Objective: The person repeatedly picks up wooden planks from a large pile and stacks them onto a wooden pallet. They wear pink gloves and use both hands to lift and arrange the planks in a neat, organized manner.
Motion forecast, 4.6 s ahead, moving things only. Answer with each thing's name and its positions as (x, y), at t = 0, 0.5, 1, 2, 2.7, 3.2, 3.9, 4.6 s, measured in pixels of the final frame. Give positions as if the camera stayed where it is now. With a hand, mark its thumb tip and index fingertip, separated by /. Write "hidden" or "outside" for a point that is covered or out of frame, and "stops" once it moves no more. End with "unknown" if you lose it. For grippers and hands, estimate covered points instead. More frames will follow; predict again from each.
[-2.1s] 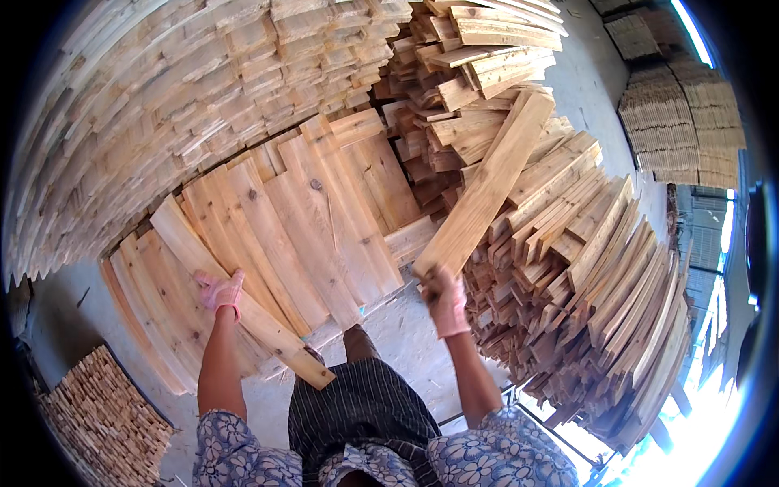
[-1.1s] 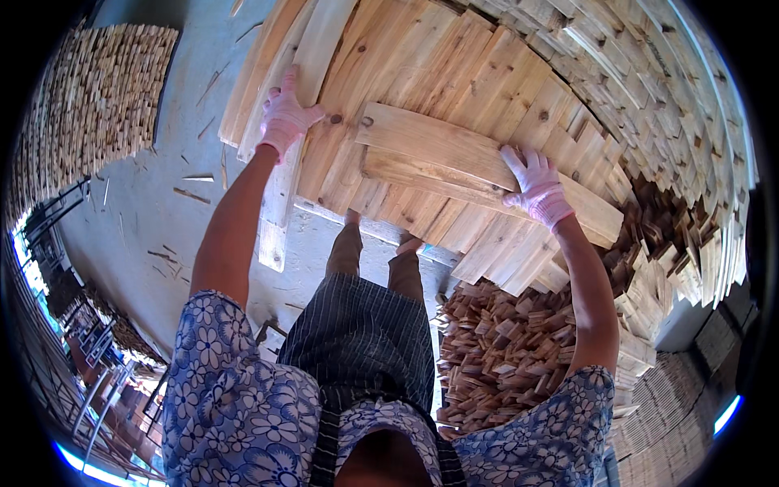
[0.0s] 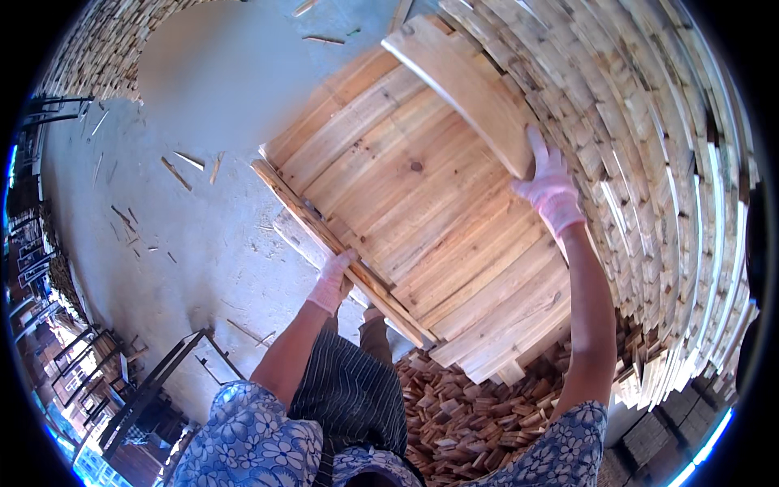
bark-edged wooden planks: (343, 258) (287, 279) (327, 248) (365, 316) (330, 254) (381, 223) (439, 267) (439, 267)
long wide wooden planks: (499, 122) (484, 95) (508, 121) stops
left hand: (350, 254)/(349, 246) (275, 251)/(275, 253) (325, 235)/(325, 230) (361, 300)/(363, 297) (345, 267)/(362, 254) (332, 231)/(353, 198) (373, 212)/(409, 188) (537, 427)/(560, 400)
right hand: (514, 185)/(529, 128) (498, 144)/(511, 96) (289, 117)/(298, 104) (540, 319)/(542, 330) (385, 353)/(391, 301) (420, 275)/(421, 245) (391, 354)/(410, 338) (527, 435)/(543, 447)

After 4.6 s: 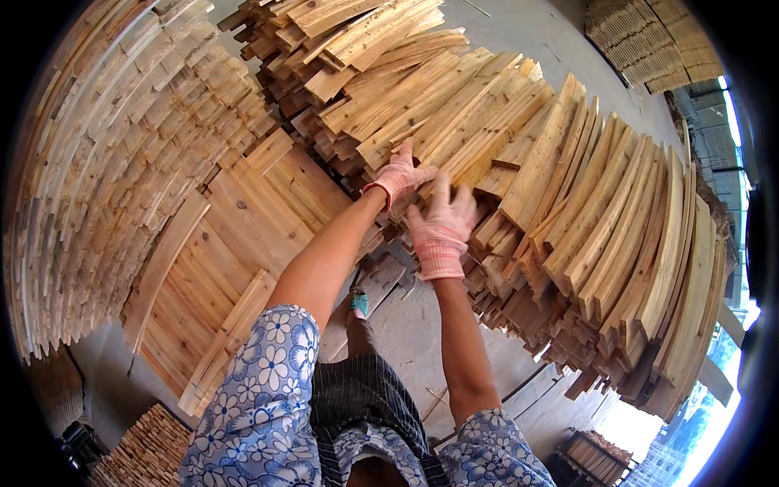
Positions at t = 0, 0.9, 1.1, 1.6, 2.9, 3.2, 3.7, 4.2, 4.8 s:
bundle of wooden planks: (475, 122) (486, 131) (483, 132) (461, 139) (385, 263) (382, 287) (240, 348) (204, 348) (199, 346)
short flat wooden plank: (526, 136) (526, 136) (526, 136) (510, 146) (454, 152) (439, 166) (209, 247) (171, 230) (173, 230)
pair of pale wooden planks: hidden hidden hidden hidden hidden hidden hidden (196, 312) (287, 254)
left hand: (433, 173)/(403, 139) (434, 175)/(412, 145) (435, 185)/(410, 152) (387, 179)/(384, 155) (323, 263)/(333, 258) (312, 267)/(323, 261) (203, 384)/(197, 359) (205, 365)/(181, 352) (179, 250)/(167, 228)
right hand: (419, 206)/(443, 174) (422, 192)/(430, 170) (429, 205)/(434, 178) (379, 196)/(384, 175) (430, 300)/(411, 282) (443, 288)/(422, 273) (288, 338)/(277, 331) (188, 317)/(216, 286) (296, 281)/(293, 235)

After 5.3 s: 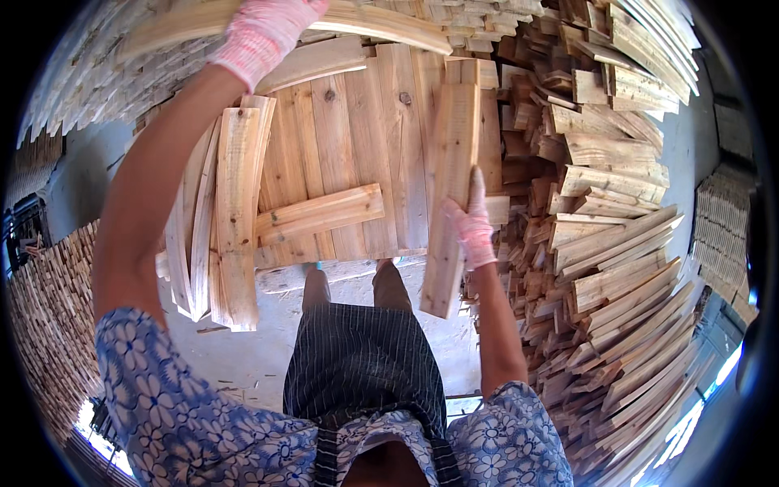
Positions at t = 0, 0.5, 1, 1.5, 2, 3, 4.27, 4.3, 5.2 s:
bundle of wooden planks: (222, 207) (214, 204) (227, 205) (215, 202) (221, 186) (202, 203) (202, 203) (202, 203) (204, 215)
pair of pale wooden planks: (453, 189) (473, 152) (459, 159) stops
yellowish wooden plank: hidden hidden (214, 222) (249, 251) (500, 146) (493, 154) (435, 137) stops
tan wooden planks: hidden hidden hidden (241, 182) (261, 169) (359, 293) (386, 295) (390, 296) (405, 232)
left hand: (293, 26)/(295, 17) (185, 286)/(162, 254) (218, 218)/(199, 186) (230, 236)/(213, 207) (269, 232)/(245, 194) (349, 292)/(348, 277) (382, 297)/(388, 282) (384, 297)/(390, 281) (230, 269)/(221, 244)
right hand: (446, 200)/(475, 163) (468, 149)/(495, 140) (227, 222)/(264, 170) (321, 215)/(355, 154) (508, 148)/(501, 111) (479, 104)/(511, 91) (419, 286)/(396, 242) (419, 298)/(393, 253) (427, 245)/(404, 220)

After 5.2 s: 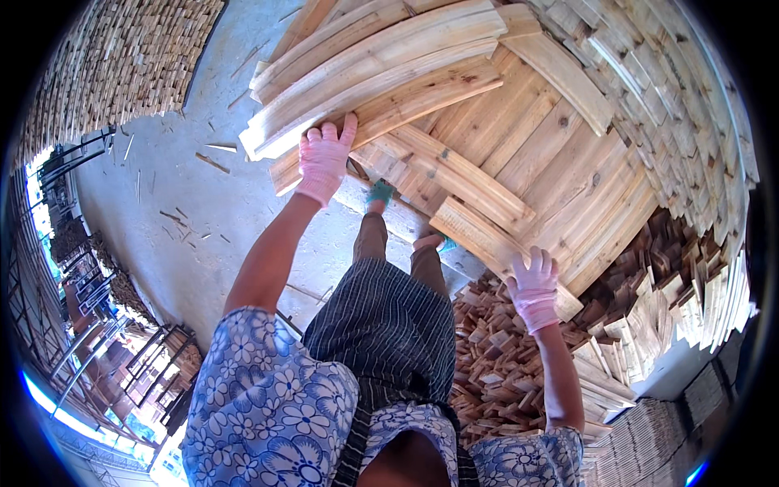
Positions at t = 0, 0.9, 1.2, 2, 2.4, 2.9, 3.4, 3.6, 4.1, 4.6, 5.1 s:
bundle of wooden planks: (371, 79) (381, 51) (375, 41) hidden hidden hidden hidden hidden hidden hidden hidden
knotty orange-brown plank: (389, 112) (499, 179) (596, 161) stops
thick pale wooden plank: hidden hidden hidden (405, 103) (405, 103) (405, 103) (405, 103) (405, 103) (405, 103) (401, 154) (455, 181)
narrow wooden planks: hidden hidden hidden (394, 31) (373, 42) (345, 15) (307, 19) stops
wide plank with dark knot: hidden hidden hidden (383, 60) (383, 60) (383, 60) (374, 58) (359, 64) (350, 64) (349, 55) (340, 35)
left hand: (334, 145)/(350, 117) (418, 213)/(414, 167) (320, 52)/(300, 26) (338, 95)/(325, 57) (363, 97)/(351, 49) (314, 40)/(315, 22) (386, 90)/(398, 44) (369, 94)/(378, 45) (368, 83)/(369, 37) (374, 79)/(370, 35) (374, 71)/(354, 24)
right hand: (508, 278)/(514, 247) (478, 165)/(522, 123) (584, 180)/(583, 137) (517, 60)/(538, 23) (524, 68)/(546, 21) (526, 68)/(548, 20) (521, 64)/(535, 15) (522, 66)/(532, 15) (546, 66)/(563, 46) (419, 169)/(409, 142) (472, 215)/(480, 176)

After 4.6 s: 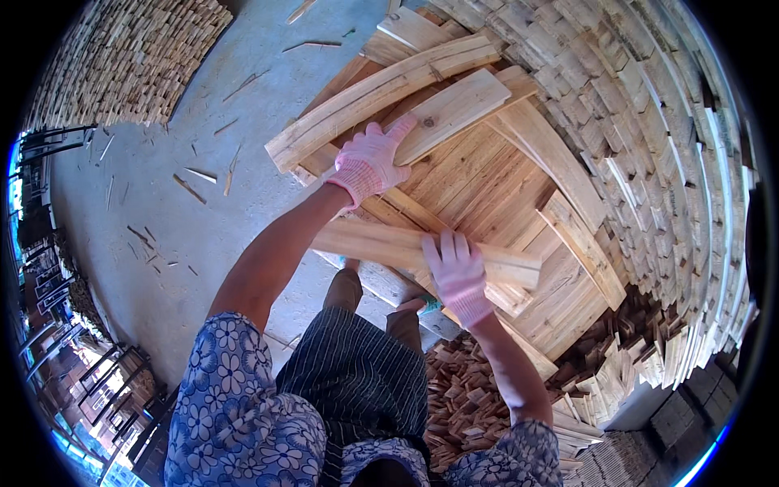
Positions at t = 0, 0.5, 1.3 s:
thick pale wooden plank: (426, 251) (466, 273) (511, 259)
wide plank with dark knot: (396, 144) (400, 126) (390, 157)
left hand: (409, 170)/(411, 118) (418, 167)/(405, 108) (416, 214)/(417, 175)
right hand: (439, 264)/(435, 240) (474, 301)/(489, 270) (479, 287)/(514, 267)

